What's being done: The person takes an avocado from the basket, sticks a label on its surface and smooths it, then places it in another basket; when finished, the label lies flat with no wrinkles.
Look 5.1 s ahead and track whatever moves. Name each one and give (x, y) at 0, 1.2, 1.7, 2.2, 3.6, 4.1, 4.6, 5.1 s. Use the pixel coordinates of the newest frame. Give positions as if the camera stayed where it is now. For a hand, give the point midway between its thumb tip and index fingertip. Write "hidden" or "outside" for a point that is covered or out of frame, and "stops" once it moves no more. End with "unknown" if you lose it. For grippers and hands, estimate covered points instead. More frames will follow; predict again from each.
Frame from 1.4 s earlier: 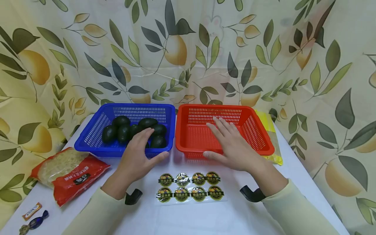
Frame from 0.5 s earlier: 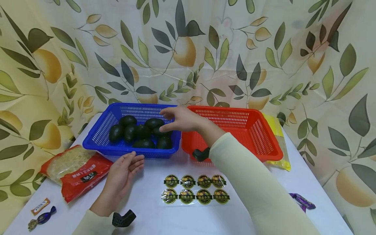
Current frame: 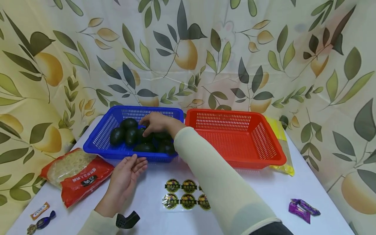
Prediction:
dark green avocado: (143, 135) (142, 124) (170, 128) (200, 174) (192, 173) (194, 170) stops
left hand: (143, 155) (144, 155) (151, 157) (176, 172) (175, 187) (175, 182) (176, 183) (179, 185)
right hand: (148, 129) (145, 126) (173, 129) (200, 174) (196, 175) (189, 182) (188, 184) (185, 187)

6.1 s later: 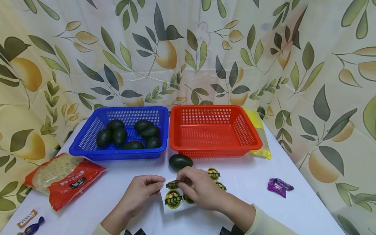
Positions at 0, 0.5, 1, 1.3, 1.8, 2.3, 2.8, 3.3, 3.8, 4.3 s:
sheet of round labels: (192, 190) (193, 196) stops
round black and gold label: (173, 185) (180, 175) (179, 171) (178, 165) (180, 160) (179, 161) (182, 161) (182, 163) (182, 161) (180, 160)
left hand: (171, 181) (170, 189) (179, 173) (181, 166) (183, 160) (181, 161) (182, 159) (188, 160) stops
right hand: (184, 183) (190, 174) (187, 169) (189, 163) (193, 162) (192, 162) (194, 161) (195, 162) (189, 160) (187, 159)

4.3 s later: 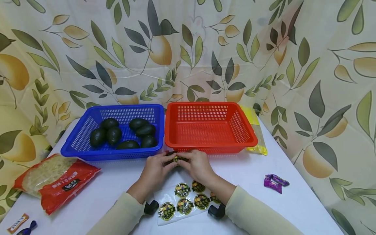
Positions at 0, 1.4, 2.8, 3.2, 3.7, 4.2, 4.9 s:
dark green avocado: (177, 161) (189, 154) (184, 121) stops
dark green avocado: (128, 145) (128, 145) (128, 145) (128, 145) (128, 145) (127, 144) (135, 124)
round black and gold label: (177, 159) (192, 151) (181, 119) stops
left hand: (184, 158) (183, 152) (177, 150) (160, 149) stops
right hand: (184, 158) (193, 156) (184, 116) (140, 122) (127, 134) (130, 145) (142, 124)

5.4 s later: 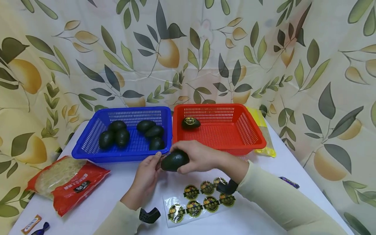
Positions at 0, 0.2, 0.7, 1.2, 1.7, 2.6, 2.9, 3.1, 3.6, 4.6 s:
dark green avocado: (175, 161) (183, 170) (187, 170) (188, 168) (187, 164) stops
round black and gold label: (191, 192) (191, 192) (191, 192) (191, 192) (191, 191) (191, 188) (192, 184) (192, 183) (193, 188) (190, 178)
left hand: (170, 154) (170, 153) (182, 176) (191, 196) (191, 196) (187, 191) (186, 193) (188, 193) (191, 199) (192, 182)
right hand: (181, 161) (188, 170) (192, 169) (194, 170) (197, 187) (204, 188) (205, 185) (204, 184) (204, 187) (200, 177)

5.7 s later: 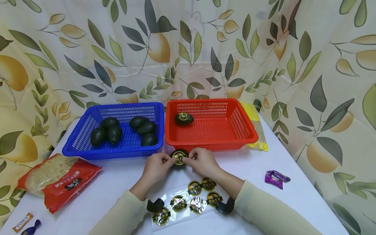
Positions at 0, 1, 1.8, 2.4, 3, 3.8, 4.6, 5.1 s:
dark green avocado: (179, 159) (180, 169) (181, 170) (181, 167) (188, 167) (204, 116) stops
round black and gold label: (179, 158) (181, 164) (181, 168) (182, 163) (191, 164) (204, 114) stops
left hand: (180, 162) (181, 163) (187, 166) (183, 165) (184, 155) (185, 148) (170, 147) (165, 148)
right hand: (192, 159) (191, 160) (186, 165) (185, 165) (191, 167) (208, 117) (167, 117) (147, 141)

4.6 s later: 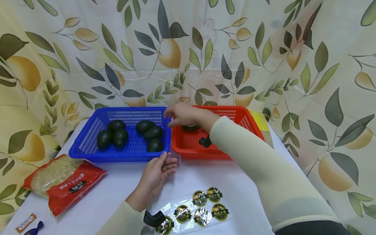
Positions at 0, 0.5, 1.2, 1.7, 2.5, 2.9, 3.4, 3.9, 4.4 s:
dark green avocado: (155, 146) (155, 146) (153, 145) (156, 137) (188, 174) (189, 175) (189, 172) stops
left hand: (176, 154) (171, 154) (171, 154) (174, 154) (192, 194) (198, 203) stops
right hand: (174, 122) (153, 146) (156, 149) (164, 139) (194, 173) (194, 174) (195, 173) (197, 174) (206, 192)

